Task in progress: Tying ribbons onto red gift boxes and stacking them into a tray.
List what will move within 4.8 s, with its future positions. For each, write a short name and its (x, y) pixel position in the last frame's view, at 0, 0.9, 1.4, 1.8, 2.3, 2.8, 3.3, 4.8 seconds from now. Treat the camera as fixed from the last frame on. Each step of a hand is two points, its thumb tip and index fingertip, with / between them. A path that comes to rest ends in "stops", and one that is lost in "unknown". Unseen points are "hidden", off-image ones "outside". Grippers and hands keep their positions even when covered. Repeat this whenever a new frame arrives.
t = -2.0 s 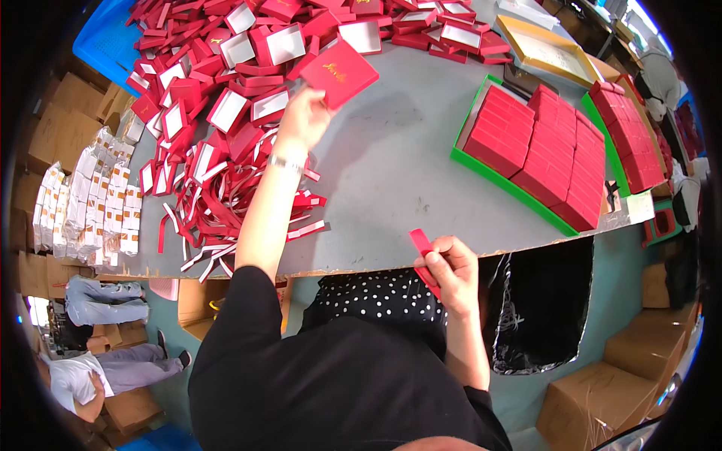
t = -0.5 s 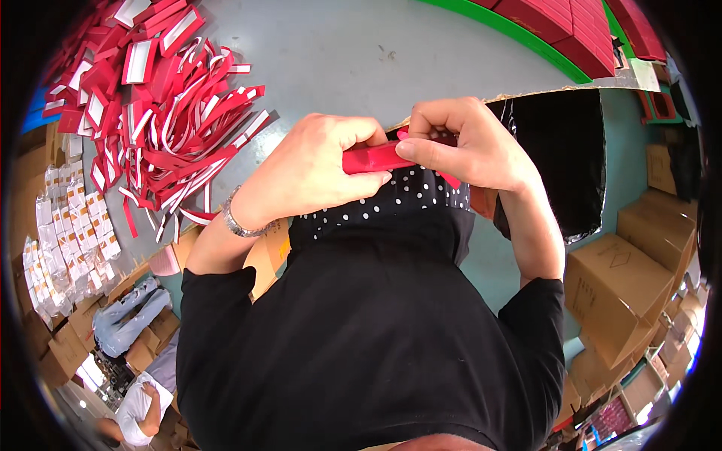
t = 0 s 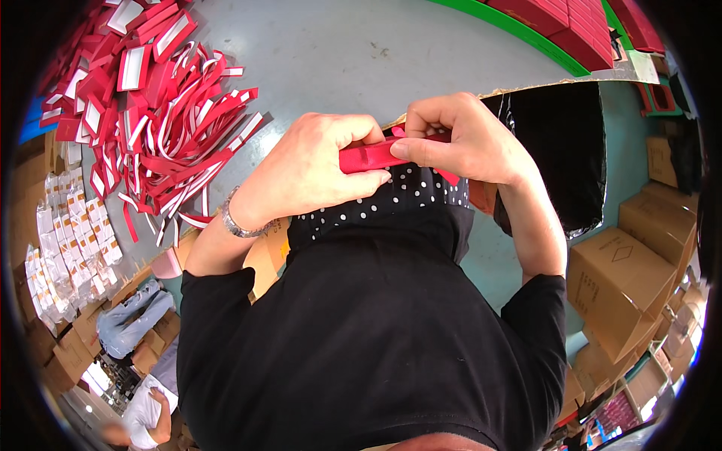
red gift box lid: (370, 154) (314, 151) (304, 154) (298, 159) (219, 144) (222, 113) (230, 99) (337, 93)
red ribbon strip: (384, 154) (373, 151) (344, 157) (347, 161) (304, 147) (264, 127) (259, 113) (372, 134)
left hand: (380, 177)/(366, 156) (296, 145)/(279, 151) (220, 152)/(235, 158) (222, 146)/(238, 159) (148, 124)/(167, 140) (165, 107)/(186, 108) (187, 87)/(208, 102) (304, 114)/(287, 109)
right hand: (401, 149)/(426, 153) (431, 143)/(433, 142) (421, 161)/(430, 156) (415, 164)/(421, 161) (407, 146)/(386, 113) (346, 152)/(354, 153) (328, 144)/(330, 139) (449, 148)/(456, 145)

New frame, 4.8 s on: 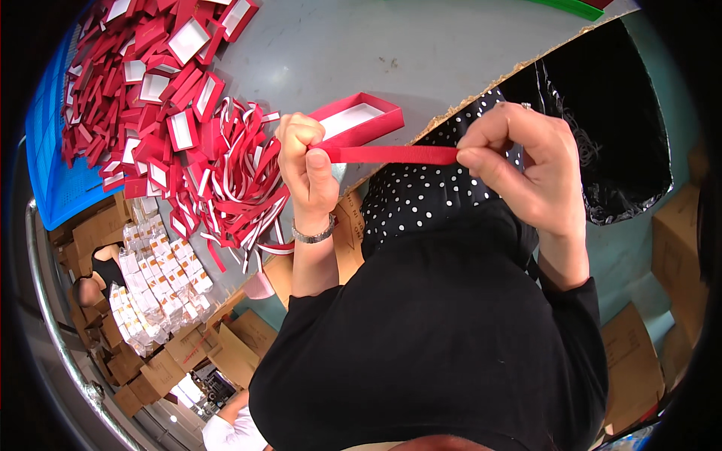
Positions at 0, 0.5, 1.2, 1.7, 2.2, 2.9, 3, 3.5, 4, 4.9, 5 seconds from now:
red gift box lid: (352, 122) (358, 125) (370, 135) (382, 138) (372, 131) outside outside outside hidden hidden hidden
red ribbon strip: (389, 154) (383, 133) (355, 157) (356, 157) (371, 140) hidden hidden hidden hidden hidden hidden
red ribbon strip: hidden hidden hidden hidden hidden hidden hidden (268, 123) (348, 79) (326, 83) (329, 84)
left hand: (323, 153)/(317, 147) (311, 155)/(318, 147) (291, 152)/(307, 157) (292, 135)/(321, 148) (310, 115)/(338, 135) (267, 139)/(302, 117) (282, 136)/(304, 120) (268, 125)/(262, 126) (344, 99)/(336, 93) (400, 116)/(409, 117) (404, 116)/(412, 116)
right hand: (466, 149)/(474, 144) (448, 113)/(451, 114) (420, 130)/(423, 117) (422, 127)/(437, 112) (407, 127)/(407, 135) outside outside outside (375, 73)/(367, 67) (421, 115)/(414, 104) (422, 115)/(416, 104)

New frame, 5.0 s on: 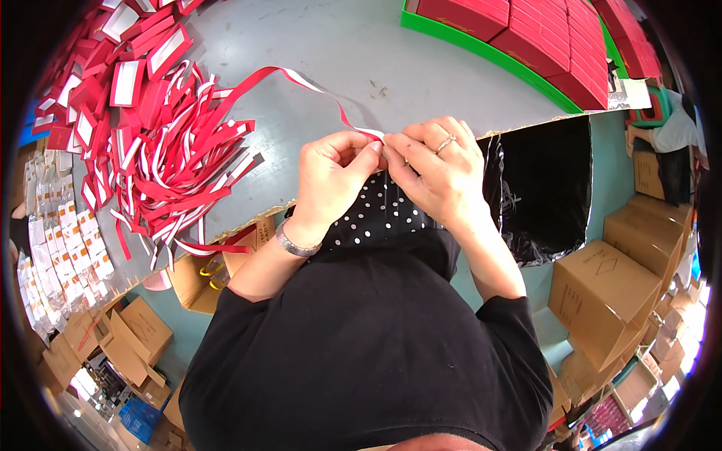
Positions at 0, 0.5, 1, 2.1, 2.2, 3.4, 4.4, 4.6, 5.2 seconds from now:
red gift box lid: hidden hidden hidden hidden hidden (316, 32) (393, 209) (394, 209) (401, 209)
red ribbon strip: (316, 89) (326, 95) (336, 101) (409, 237) (404, 231) (433, 146) (436, 246) stops
left hand: (376, 146)/(383, 148) (385, 156)/(383, 159) (394, 167)/(391, 166) (439, 188)/(438, 195) (435, 163)/(436, 172) (322, 50)/(320, 26) (400, 230)/(399, 203) (404, 230)/(400, 207) (412, 218)/(407, 208)
right hand: (396, 151)/(397, 141) (404, 159)/(411, 154) (412, 170)/(426, 174) (441, 171)/(448, 150) (422, 158)/(433, 143) (458, 141)/(470, 121) (442, 233)/(454, 233) (440, 232)/(456, 233) (443, 222)/(459, 224)

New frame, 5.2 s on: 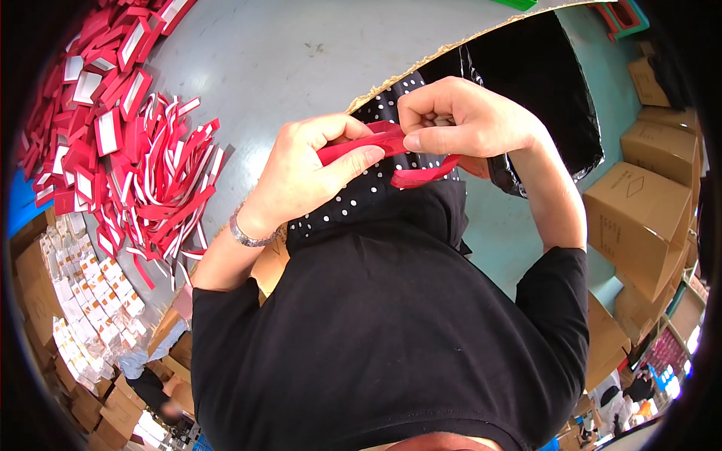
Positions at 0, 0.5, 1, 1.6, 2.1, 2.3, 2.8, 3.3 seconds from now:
red gift box lid: (361, 144) (366, 136) (329, 142) (253, 131) (207, 139) (220, 168) (240, 181) (222, 163)
red ribbon strip: (420, 176) (425, 175) (398, 129) (313, 116) (273, 125) (281, 158) (277, 169) (275, 147)
left hand: (375, 151)/(372, 144) (372, 149)/(368, 148) (330, 149)/(322, 145) (223, 151)/(215, 153) (174, 165)/(170, 159) (184, 204)/(177, 199) (178, 218)/(188, 203) (151, 202)/(187, 175)
right hand: (410, 144)/(432, 142) (413, 140)/(436, 137) (421, 144)/(423, 120) (326, 180)/(346, 126) (377, 130)/(383, 125) (407, 123)/(410, 123) (364, 131)/(375, 126) (330, 138)/(329, 136)

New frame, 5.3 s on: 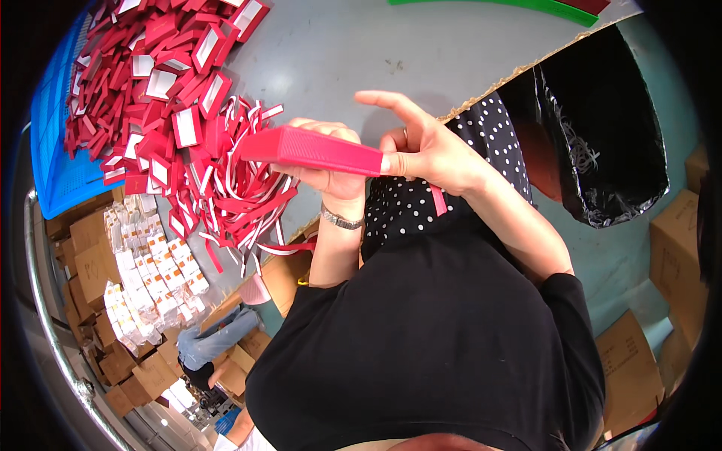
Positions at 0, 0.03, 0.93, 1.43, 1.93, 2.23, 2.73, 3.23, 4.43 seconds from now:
red gift box lid: (309, 150) (309, 147) (426, 113) (437, 119) (442, 123) (447, 126) (468, 130) (449, 127) outside
red ribbon strip: (338, 154) (338, 151) (442, 123) (428, 125) (422, 129) (418, 130) (400, 141) (387, 137) hidden
left hand: (259, 173)/(276, 150) (260, 171)/(277, 149) (369, 138)/(351, 134) (377, 146)/(361, 140) (374, 145)/(353, 143) (369, 146)/(355, 142) (356, 146)/(343, 147) (333, 138)/(331, 138) (326, 96)/(350, 81)
right hand: (373, 162)/(370, 155) (373, 163)/(365, 152) (508, 126)/(502, 120) (485, 116)/(485, 113) (475, 119)/(477, 117) (472, 119)/(472, 115) (455, 126)/(454, 121) (461, 102)/(467, 77) outside

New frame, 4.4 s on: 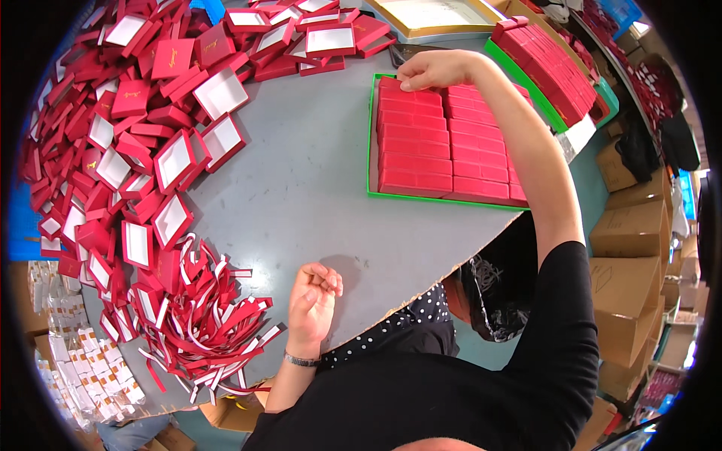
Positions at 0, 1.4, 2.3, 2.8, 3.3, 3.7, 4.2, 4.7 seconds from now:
red ribbon strip: hidden (254, 315) (324, 293) (319, 294) (406, 332) (416, 377) (376, 338) (392, 361)
white backing strip: hidden hidden hidden hidden (518, 266) (448, 294) (433, 325) (511, 301)
left hand: (310, 293)/(323, 271) (319, 292)/(326, 282) (365, 299)/(365, 298) (379, 309)/(378, 304) (349, 418)/(351, 407) (362, 419)/(371, 410) (333, 411)/(335, 398) (371, 385)/(370, 379)
right hand: (401, 83)/(402, 78) (335, 289)/(339, 290) (383, 302)/(382, 299) (394, 304)/(396, 302) (537, 256)/(541, 255) (476, 254)/(469, 249) (435, 333)/(439, 326) (503, 268)/(511, 255)

